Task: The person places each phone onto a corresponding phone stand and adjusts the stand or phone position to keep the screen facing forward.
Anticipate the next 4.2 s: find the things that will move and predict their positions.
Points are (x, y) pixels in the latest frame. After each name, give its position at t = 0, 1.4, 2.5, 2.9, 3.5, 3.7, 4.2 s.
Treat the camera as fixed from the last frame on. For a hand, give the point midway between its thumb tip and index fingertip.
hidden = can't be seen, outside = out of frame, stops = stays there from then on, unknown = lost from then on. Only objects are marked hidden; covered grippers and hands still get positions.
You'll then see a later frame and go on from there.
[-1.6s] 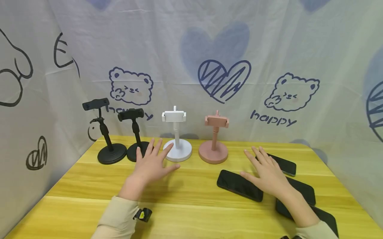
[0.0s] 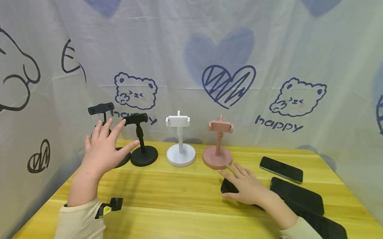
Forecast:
black smartphone: (242, 195) (242, 195) (241, 189) (240, 186) (239, 186) stops
tall black phone stand: (106, 121) (106, 121) (106, 121) (114, 133) (111, 132) (110, 133) (108, 135)
left hand: (134, 130) (104, 114) (105, 109) (104, 108) (101, 109) (99, 110) (98, 113)

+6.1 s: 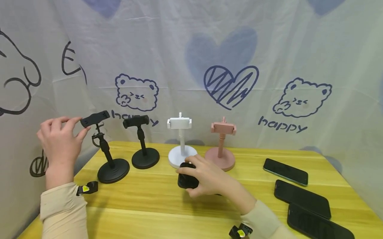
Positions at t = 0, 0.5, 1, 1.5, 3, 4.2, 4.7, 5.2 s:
black smartphone: (199, 179) (185, 172) (177, 167) (169, 160) (154, 147) (143, 141) (139, 139) (134, 138)
right hand: (181, 178) (168, 171) (161, 166) (154, 161) (141, 146) (130, 139) (125, 137) (121, 136)

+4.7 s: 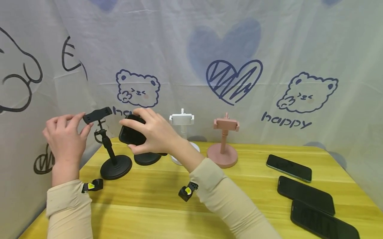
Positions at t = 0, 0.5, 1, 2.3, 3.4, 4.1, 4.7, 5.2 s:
black smartphone: (141, 135) (136, 134) (131, 134) (117, 127) (111, 122) (108, 121) (103, 121) (99, 118)
right hand: (127, 134) (123, 132) (118, 131) (104, 124) (101, 111) (99, 107) (93, 107) (88, 103)

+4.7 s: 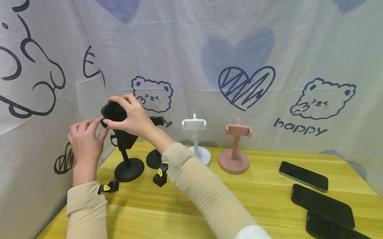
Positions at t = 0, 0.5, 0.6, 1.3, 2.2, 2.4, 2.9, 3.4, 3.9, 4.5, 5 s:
black smartphone: (120, 125) (116, 122) (115, 122) (111, 123) (115, 122) (116, 122) (115, 122) (116, 121) stops
right hand: (111, 112) (107, 108) (107, 108) (103, 108) (105, 108) (106, 108) (106, 108) (107, 106) stops

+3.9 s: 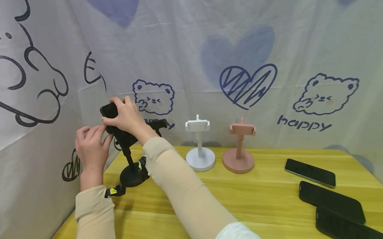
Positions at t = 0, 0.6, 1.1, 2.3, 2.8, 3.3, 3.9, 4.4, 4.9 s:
tall black phone stand: (127, 152) (129, 152) (130, 151) (131, 150) (134, 149) (133, 149) (135, 148) (135, 147) (139, 152)
right hand: (110, 111) (111, 110) (112, 110) (114, 110) (116, 111) (123, 109) (136, 116) (154, 123) (172, 132)

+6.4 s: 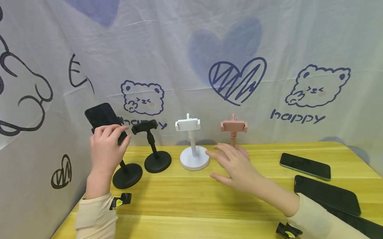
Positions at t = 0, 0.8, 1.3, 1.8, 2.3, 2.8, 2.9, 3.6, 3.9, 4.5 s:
black smartphone: (361, 226) (361, 226) (361, 226) (361, 226) (361, 226) (361, 226) (361, 226) (343, 230) (343, 231) (344, 236)
left hand: (130, 131) (138, 132) (138, 130) stops
right hand: (206, 162) (233, 169) (251, 175) (274, 182) (286, 191) (293, 199) (295, 200) (304, 211) (304, 211) (306, 213)

